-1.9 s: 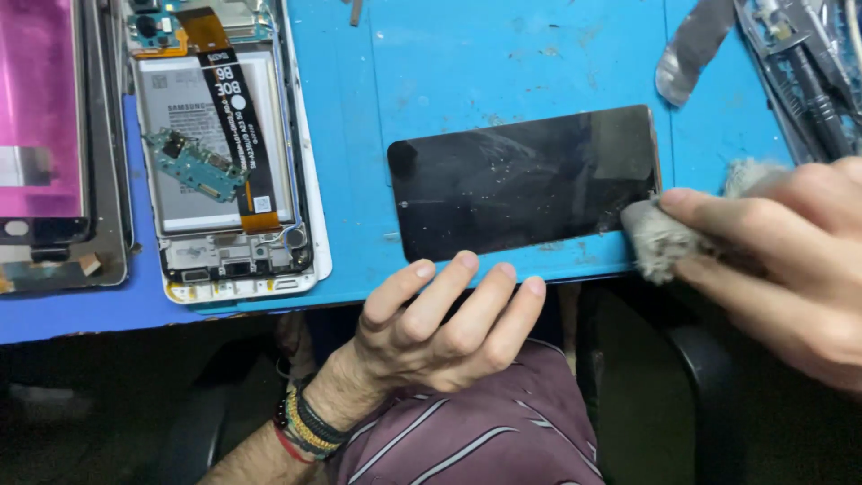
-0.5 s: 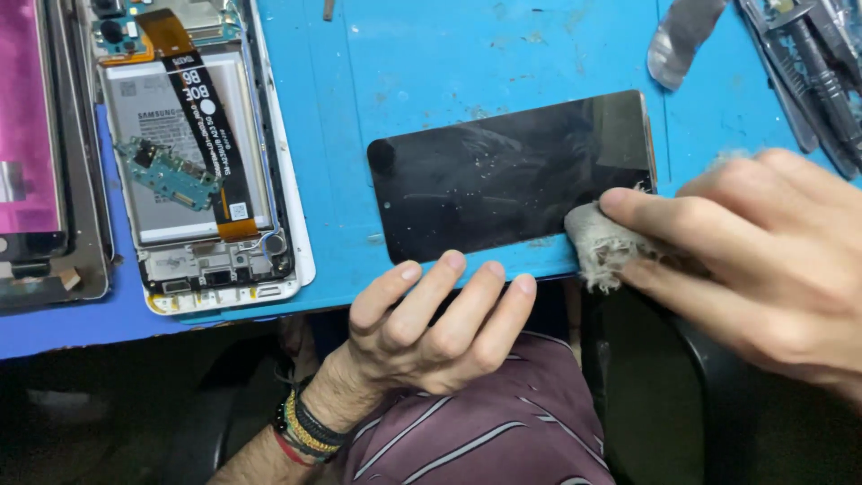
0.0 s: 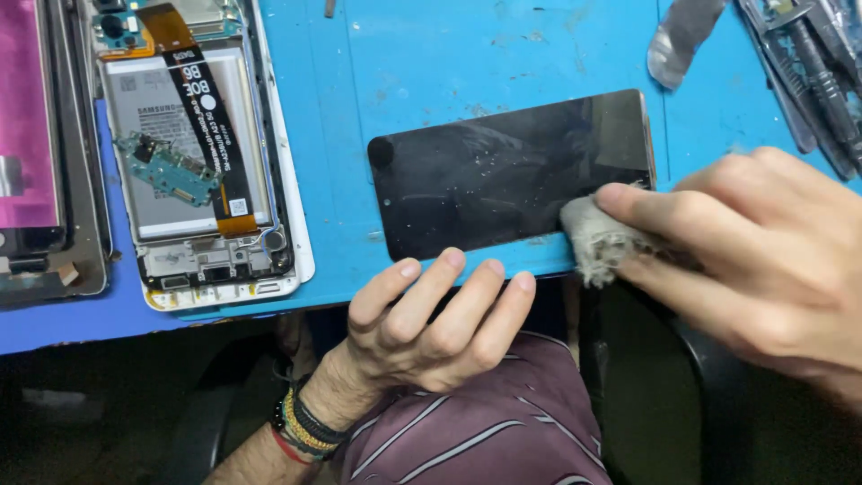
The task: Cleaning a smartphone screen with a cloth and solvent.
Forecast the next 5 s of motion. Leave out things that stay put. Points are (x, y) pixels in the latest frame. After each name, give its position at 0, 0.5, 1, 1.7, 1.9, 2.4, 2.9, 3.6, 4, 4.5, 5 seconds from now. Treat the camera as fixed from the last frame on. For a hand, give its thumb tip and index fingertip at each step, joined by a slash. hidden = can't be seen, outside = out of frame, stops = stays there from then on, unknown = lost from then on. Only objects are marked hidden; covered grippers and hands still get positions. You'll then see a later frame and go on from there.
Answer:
frayed grey cleaning cloth: (602, 238) (614, 229) (634, 223) (663, 236) (661, 234) (656, 226) (650, 209) (639, 173) (648, 183) (637, 168) (636, 166)
right hand: (638, 268)/(621, 247) (650, 268)/(626, 240) (678, 269)/(655, 240) (704, 281)/(685, 254) (712, 284)/(687, 253) (704, 277)/(679, 245) (693, 261)/(672, 226) (680, 216)/(633, 179) (690, 226)/(647, 196) (689, 211)/(639, 178) (684, 205)/(626, 170)

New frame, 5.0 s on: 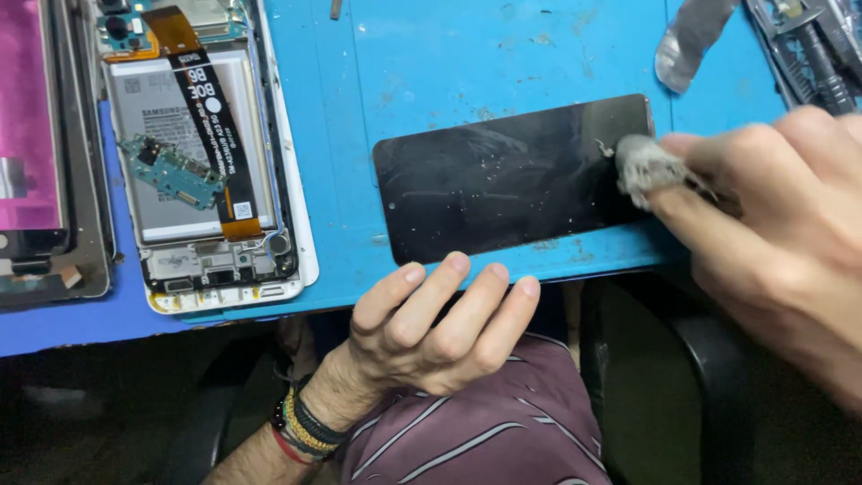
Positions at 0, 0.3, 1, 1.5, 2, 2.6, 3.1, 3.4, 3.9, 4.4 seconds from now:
frayed grey cleaning cloth: (649, 167) (649, 146) (674, 236) (653, 241) (650, 229) (671, 228) (674, 229) (661, 235) (684, 242) (675, 242)
right hand: (697, 207)/(639, 171) (668, 159)/(631, 137) (696, 284)/(669, 237) (688, 299)/(660, 247) (693, 287)/(668, 243) (720, 288)/(687, 243) (723, 277)/(690, 239) (697, 279)/(684, 252) (707, 282)/(692, 246) (712, 286)/(683, 256)

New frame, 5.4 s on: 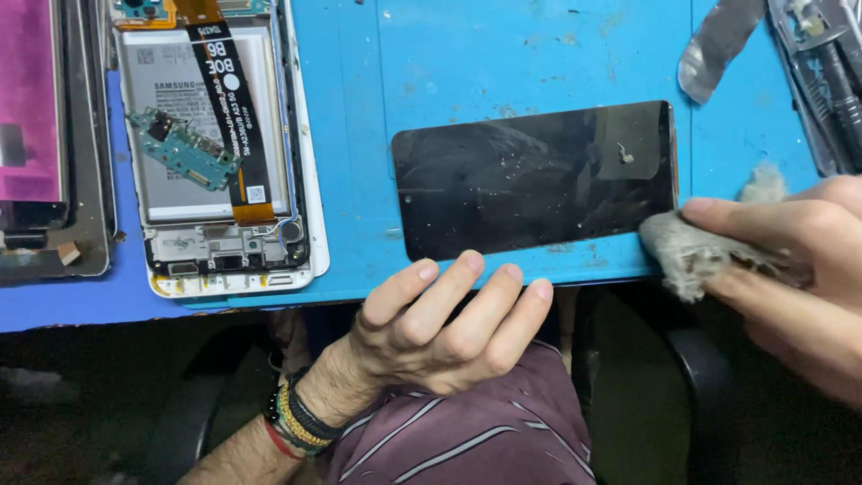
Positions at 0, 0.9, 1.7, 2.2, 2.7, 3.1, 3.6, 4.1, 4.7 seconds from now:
frayed grey cleaning cloth: (684, 251) (630, 243) (638, 240) (649, 236) (661, 241) (642, 231) (646, 253) (642, 256) (625, 263)
right hand: (728, 308)/(695, 266) (659, 280)/(654, 261) (663, 282)/(660, 258) (673, 278)/(669, 255) (680, 288)/(674, 257) (665, 272)/(662, 250) (681, 298)/(668, 271) (668, 297)/(661, 271) (661, 303)/(657, 281)

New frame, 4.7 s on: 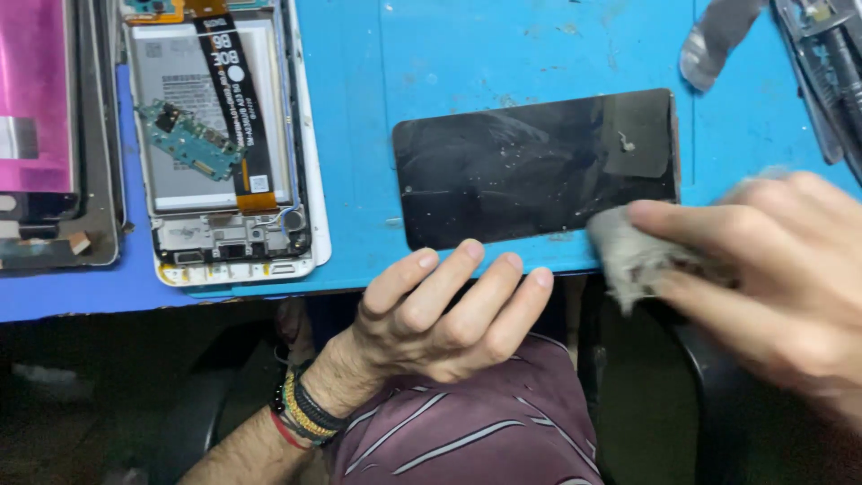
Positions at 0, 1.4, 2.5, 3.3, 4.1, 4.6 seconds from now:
frayed grey cleaning cloth: (629, 255) (631, 207) (644, 172) (668, 119) (657, 121) (716, 217)
right hand: (665, 295)/(661, 272) (668, 256)/(640, 228) (692, 243)/(647, 184) (696, 176)/(675, 138) (702, 137)/(673, 135) (754, 247)/(726, 231)

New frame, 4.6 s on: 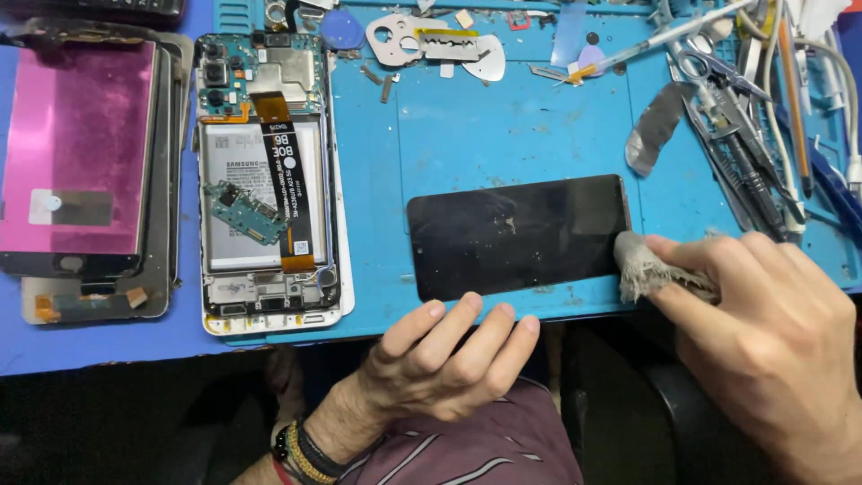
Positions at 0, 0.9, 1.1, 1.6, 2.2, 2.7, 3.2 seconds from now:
frayed grey cleaning cloth: (644, 268) (613, 247) (601, 210) (566, 252) (525, 237) (503, 249) (512, 299)
left hand: (518, 325)/(533, 319) (513, 325)/(527, 326) (510, 321)/(526, 325) (510, 325)/(528, 321) (512, 327)/(527, 319) (511, 346)/(531, 334) (504, 360)/(512, 355)
right hand: (674, 290)/(651, 279) (639, 266)/(631, 262) (624, 214)/(620, 222) (596, 263)/(568, 251) (539, 224)/(535, 252) (527, 244)/(512, 252) (548, 312)/(523, 308)

